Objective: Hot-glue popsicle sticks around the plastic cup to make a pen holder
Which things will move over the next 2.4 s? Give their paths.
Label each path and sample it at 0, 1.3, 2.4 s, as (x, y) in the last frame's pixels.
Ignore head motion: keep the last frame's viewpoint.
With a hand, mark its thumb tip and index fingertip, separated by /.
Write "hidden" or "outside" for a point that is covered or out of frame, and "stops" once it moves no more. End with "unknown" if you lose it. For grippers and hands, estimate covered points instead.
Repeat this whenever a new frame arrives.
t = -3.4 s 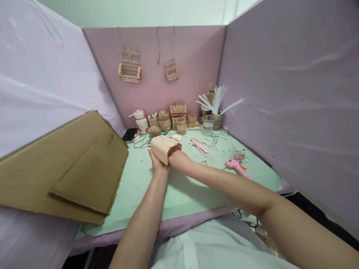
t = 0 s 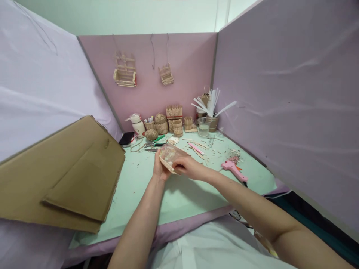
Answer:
plastic cup covered with popsicle sticks: (172, 158) (167, 155) (174, 151)
small crumpled white tissue: (170, 157) (223, 166) hidden
left hand: (160, 148)/(171, 147) (151, 146)/(168, 146) (154, 154)/(163, 161)
right hand: (178, 169)/(175, 174) (226, 165)/(227, 164) (174, 160)/(178, 146)

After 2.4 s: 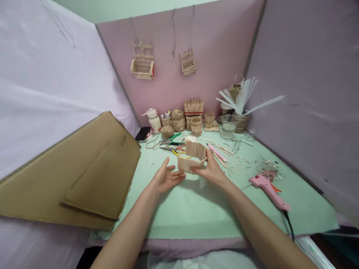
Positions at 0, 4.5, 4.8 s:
plastic cup covered with popsicle sticks: (191, 156) (193, 166) (193, 166)
white tissue sheet: hidden (141, 120) (131, 103)
left hand: (169, 156)/(178, 164) (148, 133)/(140, 132) (148, 135)/(140, 134)
right hand: (191, 168)/(197, 150) (142, 115)/(141, 116) (140, 94)/(143, 96)

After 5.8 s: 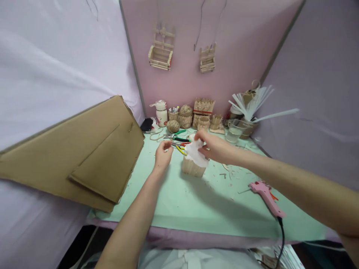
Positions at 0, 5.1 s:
plastic cup covered with popsicle sticks: (194, 165) (189, 154)
left hand: (170, 147)/(172, 142) (175, 146)/(191, 144)

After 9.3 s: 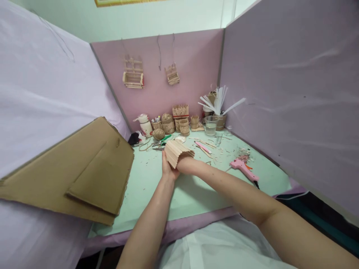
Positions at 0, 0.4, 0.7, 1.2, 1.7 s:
right hand: (167, 159)/(158, 151) (179, 172)/(175, 173) (168, 154)/(170, 151) unknown

